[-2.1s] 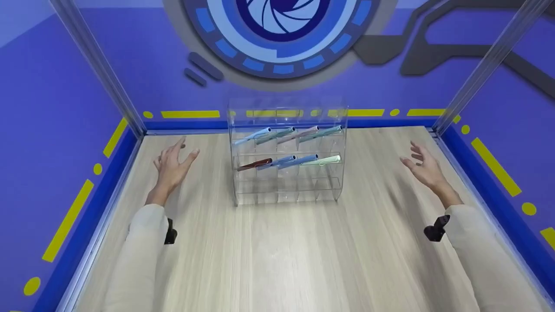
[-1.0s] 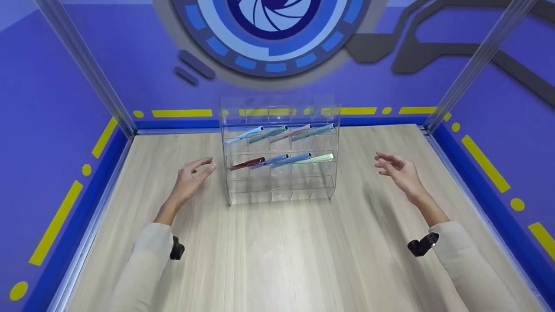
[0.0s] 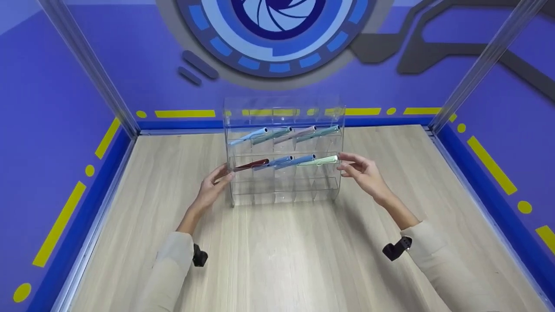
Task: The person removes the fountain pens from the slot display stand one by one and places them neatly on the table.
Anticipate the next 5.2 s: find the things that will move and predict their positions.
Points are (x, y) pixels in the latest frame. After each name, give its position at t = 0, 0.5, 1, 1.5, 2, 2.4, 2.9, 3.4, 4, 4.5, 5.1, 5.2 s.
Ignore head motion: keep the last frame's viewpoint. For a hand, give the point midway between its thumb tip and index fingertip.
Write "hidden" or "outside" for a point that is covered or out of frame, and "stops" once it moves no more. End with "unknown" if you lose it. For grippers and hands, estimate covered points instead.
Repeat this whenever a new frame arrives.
pale green fountain pen: (321, 161) (321, 161) (320, 161) (321, 161) (330, 158) (336, 157) (342, 158) (352, 167) (362, 179) (363, 187) (358, 194) (357, 196)
right hand: (343, 164) (333, 163) (324, 164) (325, 163) (335, 161) (344, 158) (351, 157) (358, 161) (365, 170) (365, 179) (360, 189) (360, 189)

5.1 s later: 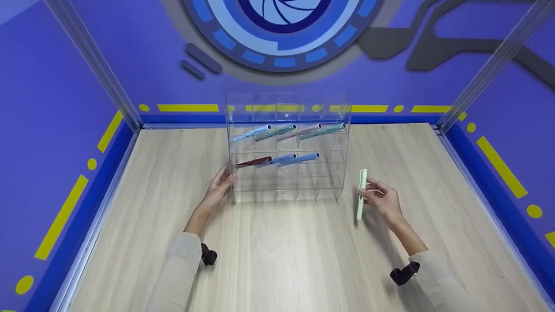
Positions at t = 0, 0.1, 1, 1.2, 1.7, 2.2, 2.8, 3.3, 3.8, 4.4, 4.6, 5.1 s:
pale green fountain pen: (362, 194) (361, 196) (356, 207) (355, 209) stops
right hand: (364, 188) (364, 189) (357, 201) (355, 203) (354, 203) (358, 202) (352, 190) (344, 176) (332, 166) (321, 162) (317, 160) (309, 161)

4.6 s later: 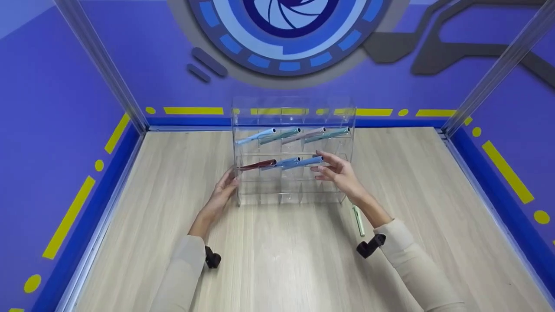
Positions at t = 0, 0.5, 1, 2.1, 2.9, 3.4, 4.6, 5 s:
blue fountain pen: (304, 162) (303, 163) (303, 163) (323, 161) (339, 171) (353, 174) (373, 194) (376, 201)
right hand: (321, 163) (313, 164) (312, 165) (336, 162) (349, 164) (362, 166) (376, 184) (377, 190)

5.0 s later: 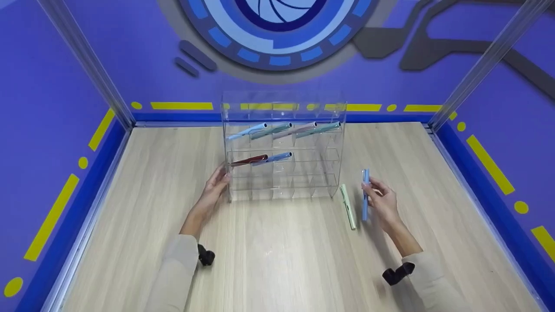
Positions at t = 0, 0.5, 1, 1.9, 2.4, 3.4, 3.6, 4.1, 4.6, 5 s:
blue fountain pen: (365, 195) (364, 203) stops
right hand: (367, 185) (366, 191) (363, 196) (360, 194) (359, 195) (343, 184) (331, 181) (306, 167) (290, 160) (283, 160)

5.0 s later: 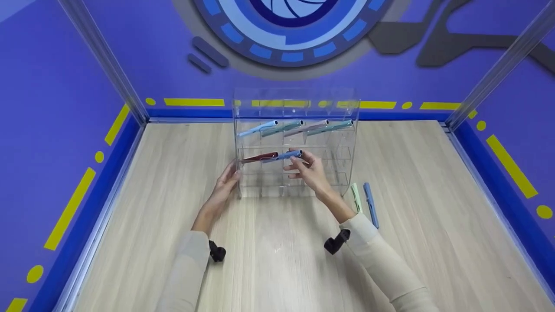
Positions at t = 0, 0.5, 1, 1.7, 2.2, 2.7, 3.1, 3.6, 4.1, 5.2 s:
blue fountain pen: (283, 157) (292, 156) (313, 153) (347, 165) (374, 173) (379, 184) (386, 190) (394, 196) (392, 205) (384, 206)
right hand: (293, 158) (304, 157) (327, 152) (361, 155) (384, 163) (383, 175) (391, 181) (397, 189) (393, 198) (383, 199)

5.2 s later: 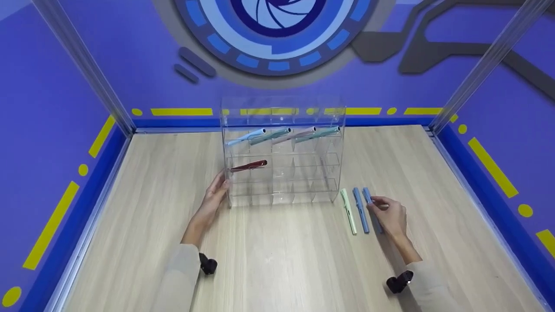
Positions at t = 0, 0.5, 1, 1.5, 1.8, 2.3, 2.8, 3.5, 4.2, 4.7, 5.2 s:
dark red fountain pen: (249, 166) (249, 166) (249, 166) (249, 166) (249, 166) (249, 166) (249, 166) (249, 166) (249, 167) (256, 165) (268, 161)
right hand: (372, 204) (374, 198) (364, 195) (352, 191) (340, 190) (322, 186) (307, 176) (273, 167) (259, 168) (267, 166) (279, 162)

